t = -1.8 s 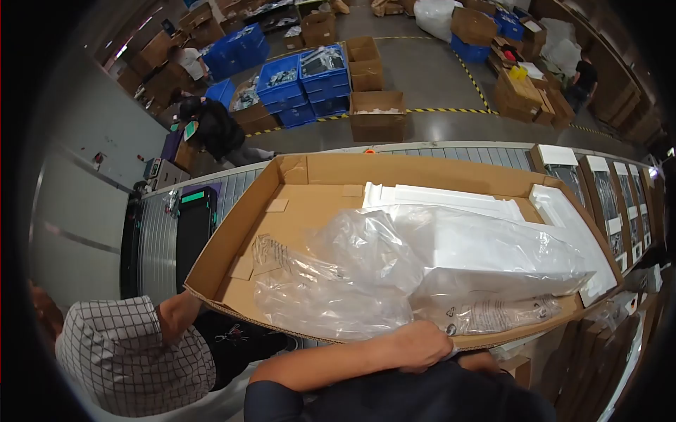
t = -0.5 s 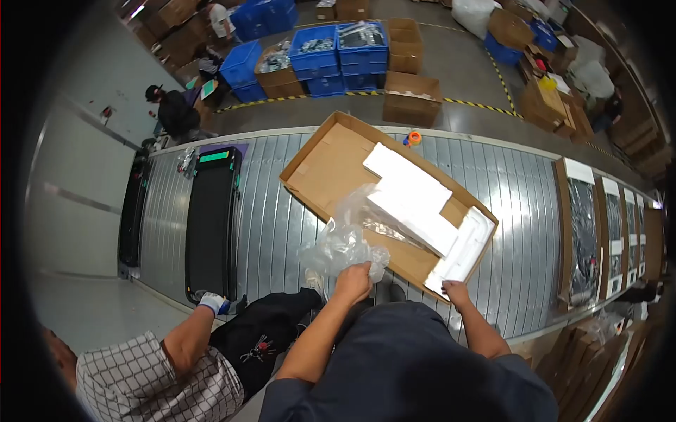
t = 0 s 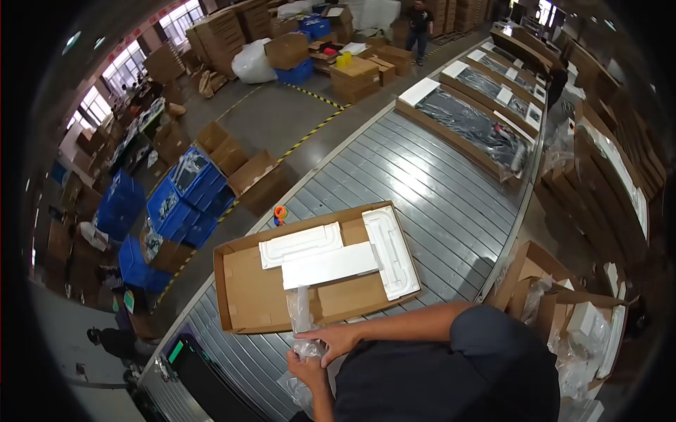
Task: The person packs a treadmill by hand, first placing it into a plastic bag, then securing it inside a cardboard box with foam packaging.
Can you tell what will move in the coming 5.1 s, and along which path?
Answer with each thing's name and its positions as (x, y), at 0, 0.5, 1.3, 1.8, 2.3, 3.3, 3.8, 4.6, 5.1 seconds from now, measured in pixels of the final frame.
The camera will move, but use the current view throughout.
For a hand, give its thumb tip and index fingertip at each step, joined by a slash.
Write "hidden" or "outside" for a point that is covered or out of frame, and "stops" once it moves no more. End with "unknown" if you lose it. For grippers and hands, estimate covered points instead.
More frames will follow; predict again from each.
large clear plastic bag: (303, 343) (335, 334) (279, 367) (264, 391) (270, 395) outside outside outside outside
black folding treadmill: (206, 385) (206, 385) (206, 385) (206, 385) (206, 385) (206, 385) (206, 385) (206, 385) (253, 416)
left hand: (310, 351)/(305, 347) (320, 353)/(311, 339) (215, 413)/(208, 409) (213, 420)/(209, 421) outside outside outside outside outside
right hand: (327, 364)/(294, 335) (362, 327)/(347, 322) (302, 235)/(289, 238) (219, 304)/(199, 305) (297, 318)/(290, 319) outside (235, 408)/(234, 404) (265, 415)/(273, 411) (261, 412)/(264, 414)

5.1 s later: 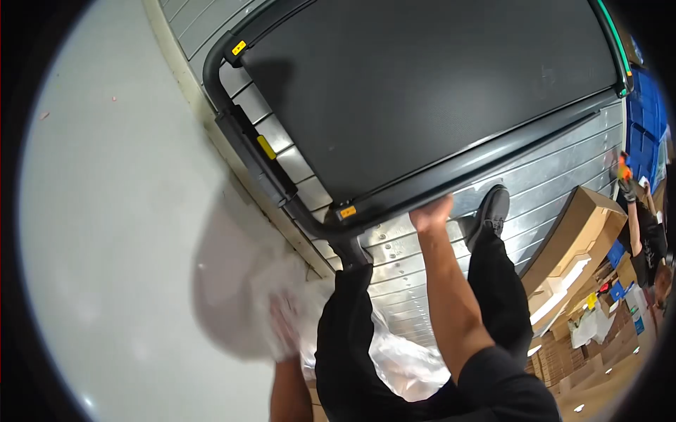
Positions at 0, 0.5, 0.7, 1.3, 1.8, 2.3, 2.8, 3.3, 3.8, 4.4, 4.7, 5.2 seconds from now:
large clear plastic bag: (359, 348) (415, 349) (424, 357) hidden hidden hidden hidden hidden hidden hidden hidden hidden
black folding treadmill: (423, 95) (517, 208) (621, 217) hidden hidden hidden hidden hidden hidden hidden hidden hidden
left hand: (280, 305)/(281, 293) (391, 291)/(387, 276) (449, 334)/(432, 301) unknown
right hand: (453, 180)/(434, 166) (585, 305)/(567, 288) (619, 303)/(598, 292) unknown

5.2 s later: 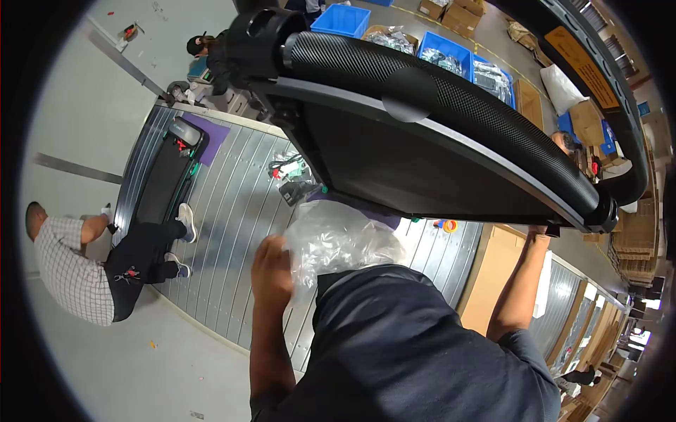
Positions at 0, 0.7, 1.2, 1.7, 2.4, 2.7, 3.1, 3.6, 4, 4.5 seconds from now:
large clear plastic bag: (340, 245) (433, 237) (415, 241) (459, 251) (305, 257) (228, 224) (245, 174) (346, 199) (358, 204) (297, 172)
black folding treadmill: (433, 137) (419, 136) (429, 134) (440, 129) stops
small white foam sheet: hidden (503, 246) (502, 240) (597, 276) (501, 137) (234, 123) (256, 50) hidden hidden hidden
small white foam sheet: hidden hidden (496, 244) (581, 286) (519, 191) (472, 138) (475, 115) (609, 255) (605, 221) hidden
left hand: (295, 260)/(289, 254) (409, 62)/(435, 16) (389, 46)/(409, 24) (455, 57)/(461, 33) (412, 264)/(406, 139) (191, 182)/(195, 140) (221, 78)/(229, 62) (199, 53)/(230, 50) (227, 56)/(239, 52) (197, 82)/(188, 74)
right hand: (539, 197)/(536, 187) (538, 229)/(541, 217) (492, 249)/(503, 234) (585, 289)/(599, 282) (520, 188)/(525, 171) (507, 143)/(504, 132) (512, 122)/(503, 109) (609, 272)/(609, 266) (601, 229)/(602, 220) (595, 244)/(605, 239)

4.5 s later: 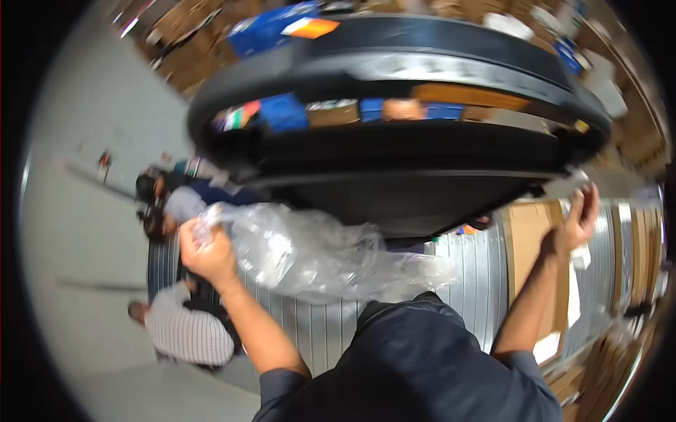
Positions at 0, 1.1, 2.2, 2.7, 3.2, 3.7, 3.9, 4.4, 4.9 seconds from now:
large clear plastic bag: (312, 256) outside (292, 375) (246, 377) (215, 188) (411, 153) (405, 156) (459, 31) (435, 109)
left hand: (213, 220)/(203, 216) outside outside (316, 420)/(326, 417) (231, 233)/(228, 219) (339, 244)/(329, 245) (316, 252)/(320, 248) outside (162, 162)/(171, 158)
right hand: (573, 191)/(581, 181) (355, 375)/(324, 385) (397, 347)/(392, 340) (154, 242)/(158, 251) unknown

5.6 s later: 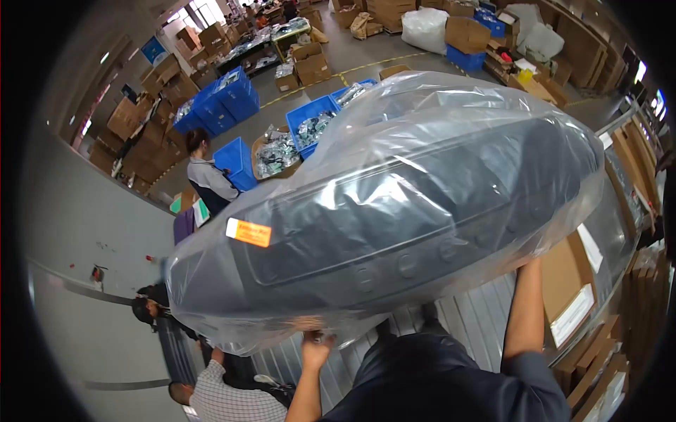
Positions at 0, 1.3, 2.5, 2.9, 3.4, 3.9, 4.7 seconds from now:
large clear plastic bag: (391, 211) (376, 213) (381, 219) (435, 340) (471, 345) (478, 352) (532, 270)
black folding treadmill: (391, 227) (386, 212) (393, 221) (444, 362) (486, 365) (491, 362) (539, 270)
left hand: (330, 339)/(317, 331) (272, 311)/(261, 301) (283, 365)/(306, 362) (319, 388)/(341, 374) outside/(455, 415) outside (571, 309)/(566, 303)
right hand: (541, 213)/(533, 203) (499, 214)/(501, 207) (605, 203)/(590, 178) (599, 352)/(599, 322) outside/(559, 421) (550, 409)/(542, 405) (600, 294)/(592, 297)

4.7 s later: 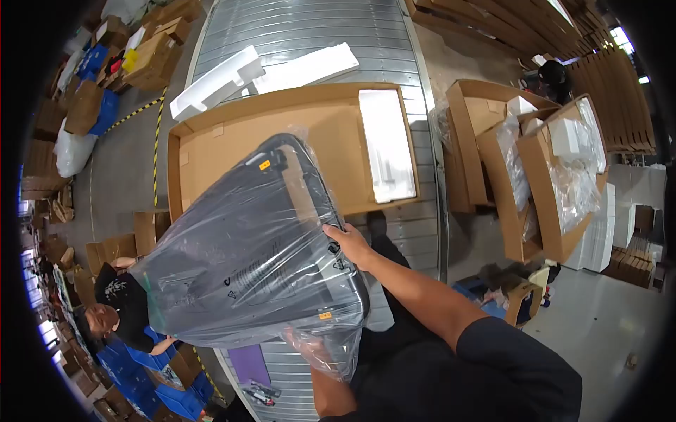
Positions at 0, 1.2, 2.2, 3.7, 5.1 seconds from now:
open cardboard box: (296, 142) (296, 142) (296, 142) (296, 142) (312, 151)
large clear plastic bag: (259, 264) (207, 241) stops
black folding treadmill: (259, 264) (207, 241) stops
small clear bag of accessories: (262, 394) (262, 394) (262, 394) (268, 358) (279, 119)
left hand: (304, 327)/(296, 316) (306, 203)/(306, 203) (293, 395)/(293, 394) (289, 402)/(291, 400) (339, 199)/(339, 202)
right hand: (327, 229)/(330, 228) (366, 168)/(370, 161) (290, 332)/(293, 331) (272, 372)/(276, 372) (409, 176)/(409, 175)

